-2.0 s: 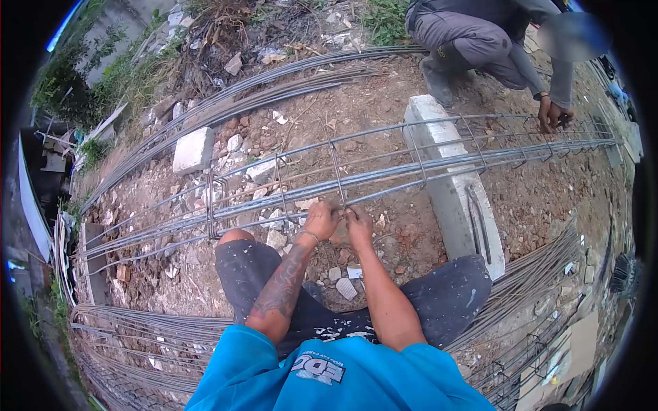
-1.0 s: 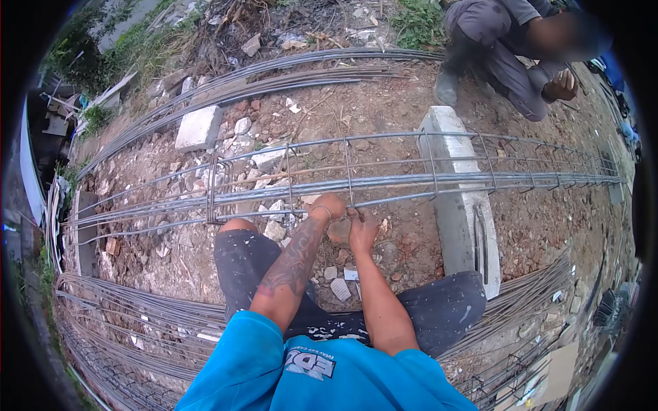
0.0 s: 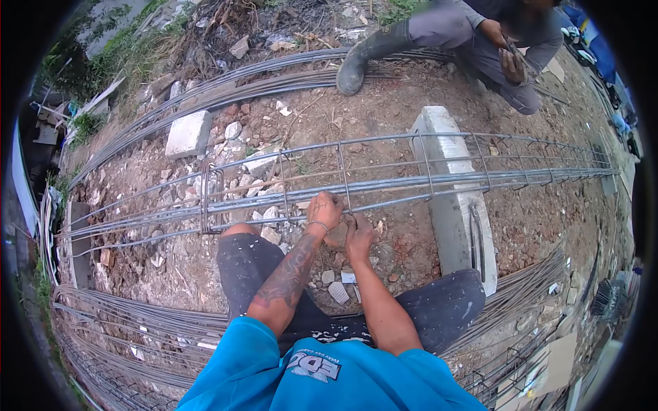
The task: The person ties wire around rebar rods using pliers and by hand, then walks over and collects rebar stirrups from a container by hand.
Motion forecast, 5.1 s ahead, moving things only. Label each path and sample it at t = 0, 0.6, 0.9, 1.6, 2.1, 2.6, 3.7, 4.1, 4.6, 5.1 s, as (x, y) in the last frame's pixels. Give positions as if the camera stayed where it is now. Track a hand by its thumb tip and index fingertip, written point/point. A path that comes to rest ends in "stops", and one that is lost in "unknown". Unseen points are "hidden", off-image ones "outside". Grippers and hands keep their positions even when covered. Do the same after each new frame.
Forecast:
left hand: (343, 203)/(335, 200) (346, 210)/(344, 207) (345, 205)/(342, 205) (345, 204)/(343, 205) (345, 214)/(344, 213) (348, 212)/(343, 210) (343, 222)/(347, 213) (346, 212)/(343, 208) (340, 208)/(334, 207) (346, 224)/(349, 214)

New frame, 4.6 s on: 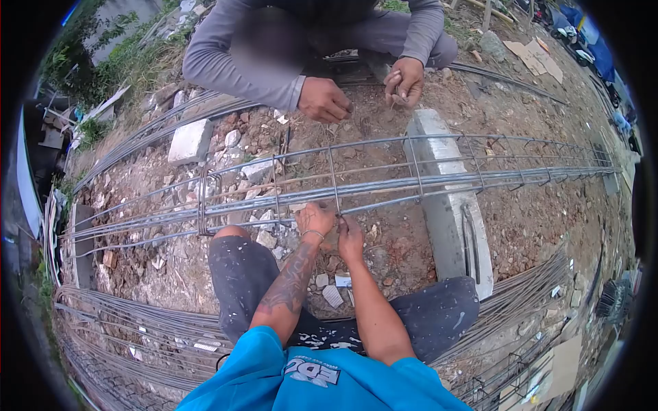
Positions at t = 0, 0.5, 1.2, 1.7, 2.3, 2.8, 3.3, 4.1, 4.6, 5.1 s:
left hand: (330, 210)/(325, 209) (335, 225)/(338, 215) (345, 223)/(337, 214) (343, 218)/(329, 220) (336, 205)/(328, 208) (340, 209)/(332, 213) (339, 216)/(332, 218) (331, 227)/(331, 222) (321, 226)/(318, 221) (325, 209)/(324, 209)

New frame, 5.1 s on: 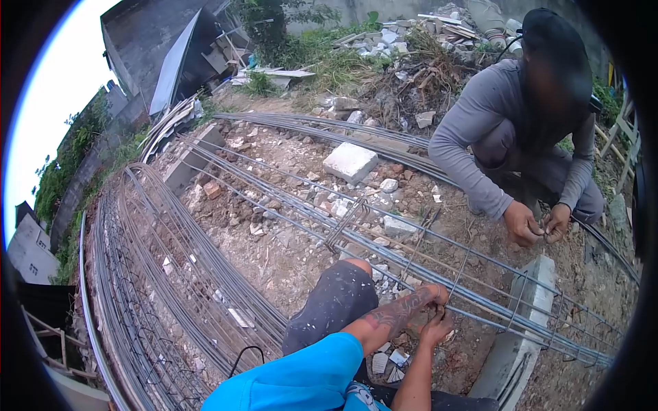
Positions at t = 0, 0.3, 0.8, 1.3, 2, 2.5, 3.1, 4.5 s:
thin tie wire: (444, 307) (442, 309) (444, 306) (445, 305) (447, 306) (446, 305) (449, 285) (441, 301)
left hand: (435, 295)/(433, 294) (439, 300)/(434, 299) (442, 298)/(438, 297) (445, 297)/(441, 298) (444, 308)/(444, 305) (435, 314)/(445, 306) (444, 298)/(444, 298) (427, 304)/(438, 265)
right hand: (443, 307)/(439, 309) (443, 310)/(440, 309) (444, 309)/(443, 307) (445, 310)/(443, 309) (444, 310)/(443, 312) (441, 317)/(446, 321) (477, 248)/(480, 254) (445, 303)/(437, 310)

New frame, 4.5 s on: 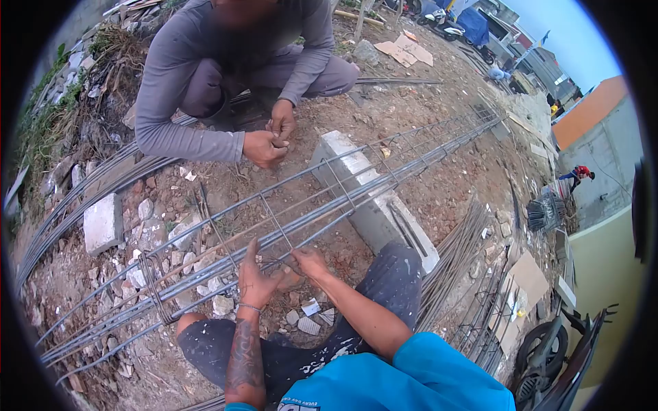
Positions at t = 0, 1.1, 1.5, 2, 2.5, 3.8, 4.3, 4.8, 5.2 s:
steel tying pliers: (407, 228) (401, 224) (410, 231) (320, 285) (310, 284) (319, 257) (320, 260) (322, 266) (321, 256)
left hand: (285, 272)/(255, 239) (273, 273)/(256, 255) (261, 238)/(257, 237) (288, 256)/(284, 254) (284, 257)/(281, 254) (307, 240)/(322, 247) (304, 242)/(313, 248) (308, 242)/(314, 248) (307, 239)/(314, 241)
right hand: (292, 251)/(292, 261) (402, 242)/(409, 228) (409, 228)/(409, 232) (326, 281)/(323, 290) (316, 280)/(315, 288) (327, 271)/(326, 260) (331, 294)/(347, 285) (322, 293)/(333, 293) (322, 282)/(343, 261)

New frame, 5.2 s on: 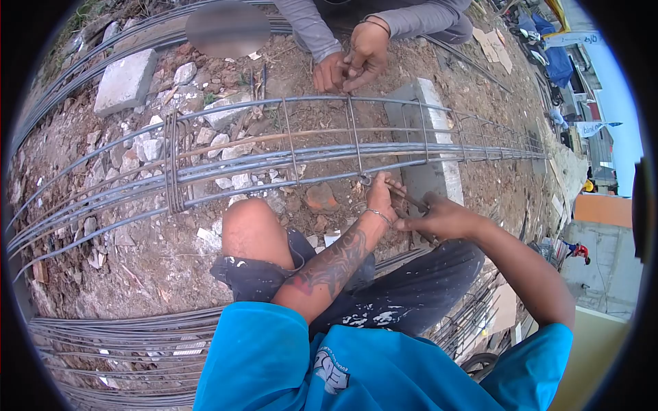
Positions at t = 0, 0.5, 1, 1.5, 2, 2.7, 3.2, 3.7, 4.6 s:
steel tying pliers: (401, 195) (403, 199) (398, 190) (396, 187) (400, 198) (398, 207) (399, 216) (395, 215) (392, 211)
left hand: (383, 170)/(389, 175) (394, 176)/(397, 181) (387, 189)/(374, 185) (404, 179)/(399, 185) (402, 182)/(397, 197) (392, 175)/(395, 189) (394, 183)/(394, 195) (400, 194)/(400, 200) (396, 190)/(395, 197)
right hand: (410, 225)/(429, 211) (432, 214)/(434, 210) (430, 199)/(428, 195) (421, 193)/(421, 185) (422, 217)/(415, 205) (417, 228)/(429, 211) (407, 233)/(403, 237) (408, 233)/(401, 227) (399, 244)/(407, 246)

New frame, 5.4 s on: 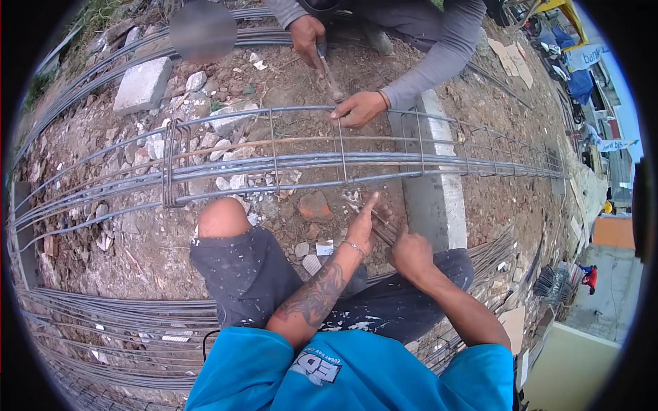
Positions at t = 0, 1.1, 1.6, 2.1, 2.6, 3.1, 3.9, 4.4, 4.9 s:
steel tying pliers: (378, 221) (475, 271) (462, 221) stops
thin tie wire: hidden hidden hidden hidden hidden hidden (244, 172) (237, 201) (288, 217)
left hand: (376, 195)/(381, 205) (402, 190)/(394, 187) (215, 165)/(196, 176) (268, 155)/(258, 150) (244, 160)/(240, 154) (252, 165)/(243, 162) (241, 180)/(224, 182) (215, 177)/(223, 185) (266, 265)/(268, 240)
right hand: (397, 246)/(404, 237) (485, 293)/(475, 290) (464, 236)/(469, 236) (469, 241)/(479, 238) (254, 202)/(303, 156) (255, 204)/(303, 154) (250, 176)/(300, 147) (272, 191)/(263, 187) (313, 177)/(301, 174)

